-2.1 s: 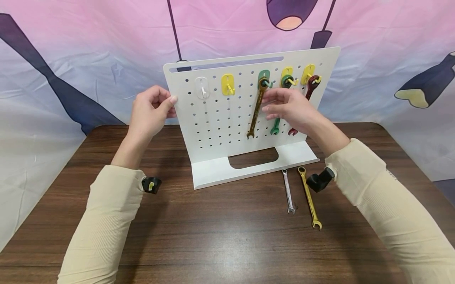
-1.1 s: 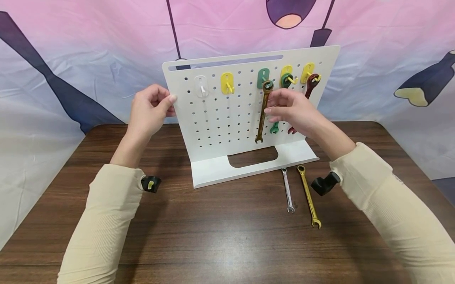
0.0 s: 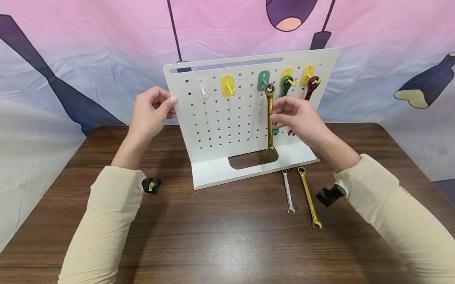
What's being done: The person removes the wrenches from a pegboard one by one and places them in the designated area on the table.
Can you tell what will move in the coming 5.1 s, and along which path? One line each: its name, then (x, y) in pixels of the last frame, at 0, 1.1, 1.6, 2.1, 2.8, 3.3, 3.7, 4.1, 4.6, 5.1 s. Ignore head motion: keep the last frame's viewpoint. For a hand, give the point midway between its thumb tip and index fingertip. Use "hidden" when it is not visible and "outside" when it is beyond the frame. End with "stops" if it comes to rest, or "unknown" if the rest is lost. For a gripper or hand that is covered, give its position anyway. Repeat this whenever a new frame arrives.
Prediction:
gold combination wrench: (270, 118) (272, 122) (273, 123) (274, 123) (276, 121) (276, 120) (280, 123) (287, 126) (295, 138) (303, 156)
right hand: (265, 112) (268, 112) (268, 111) (269, 109) (271, 107) (271, 105) (276, 107) (283, 111) (289, 122) (297, 143)

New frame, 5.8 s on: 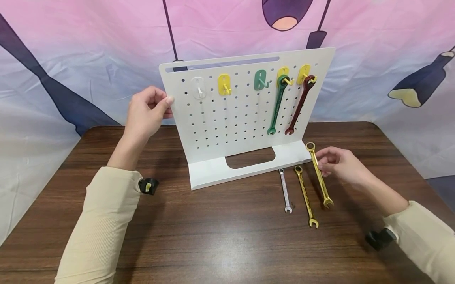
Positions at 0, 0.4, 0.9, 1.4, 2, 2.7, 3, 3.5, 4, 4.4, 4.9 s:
gold combination wrench: (319, 175) (325, 185) (326, 192) stops
right hand: (313, 161) (318, 172) (318, 178) (320, 180) (321, 181) (320, 180) (320, 180) (320, 180) (319, 179) (319, 173) (315, 162)

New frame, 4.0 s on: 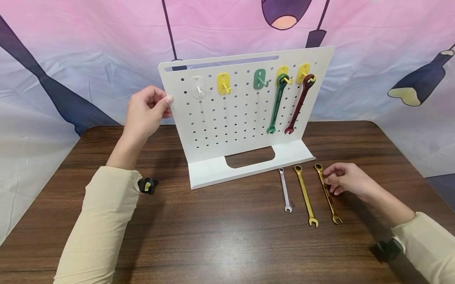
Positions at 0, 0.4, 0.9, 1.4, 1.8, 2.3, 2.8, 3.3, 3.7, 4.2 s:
right hand: (319, 178) (319, 172) (315, 161) (303, 150) (295, 143) (287, 133) (281, 121) (279, 111) (279, 103) (278, 99)

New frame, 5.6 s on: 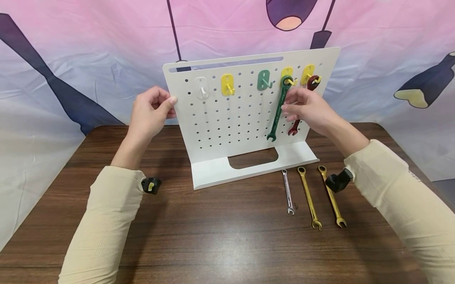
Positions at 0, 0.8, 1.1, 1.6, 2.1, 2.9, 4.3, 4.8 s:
green combination wrench: (279, 109) (290, 117) (292, 118) (295, 120) (296, 121) (299, 122) (307, 120) (310, 127)
right hand: (278, 105) (286, 108) (288, 108) (291, 107) (292, 106) (294, 105) (302, 102) (304, 110)

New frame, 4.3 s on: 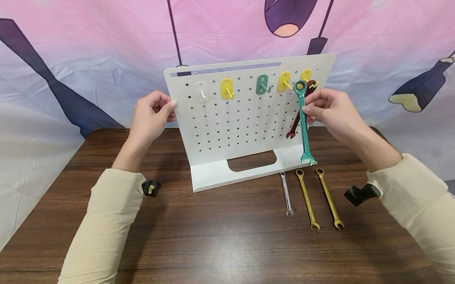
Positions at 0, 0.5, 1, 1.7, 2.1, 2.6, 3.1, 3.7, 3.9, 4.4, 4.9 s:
green combination wrench: (304, 123) (307, 129) (309, 143) (318, 157) (330, 169) (340, 181) (349, 193) (353, 198) stops
right hand: (299, 106) (301, 114) (304, 127) (312, 140) (322, 152) (332, 165) (339, 178) (342, 183) stops

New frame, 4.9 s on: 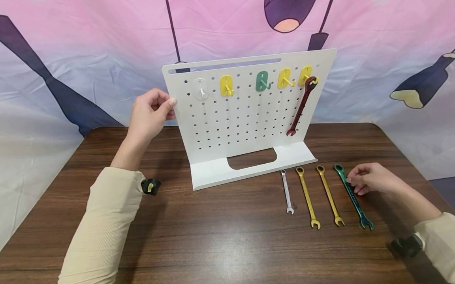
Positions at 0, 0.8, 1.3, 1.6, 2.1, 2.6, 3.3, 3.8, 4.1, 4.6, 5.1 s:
dark red combination wrench: (301, 106) (301, 106) (301, 106) (301, 106) (301, 106) (301, 106) (301, 106) (302, 108) (302, 110) (306, 113) (309, 114)
right hand: (344, 179) (338, 167) (330, 155) (324, 150) (308, 139) (301, 125) (300, 109) (299, 108) (299, 109) (302, 109) (304, 110)

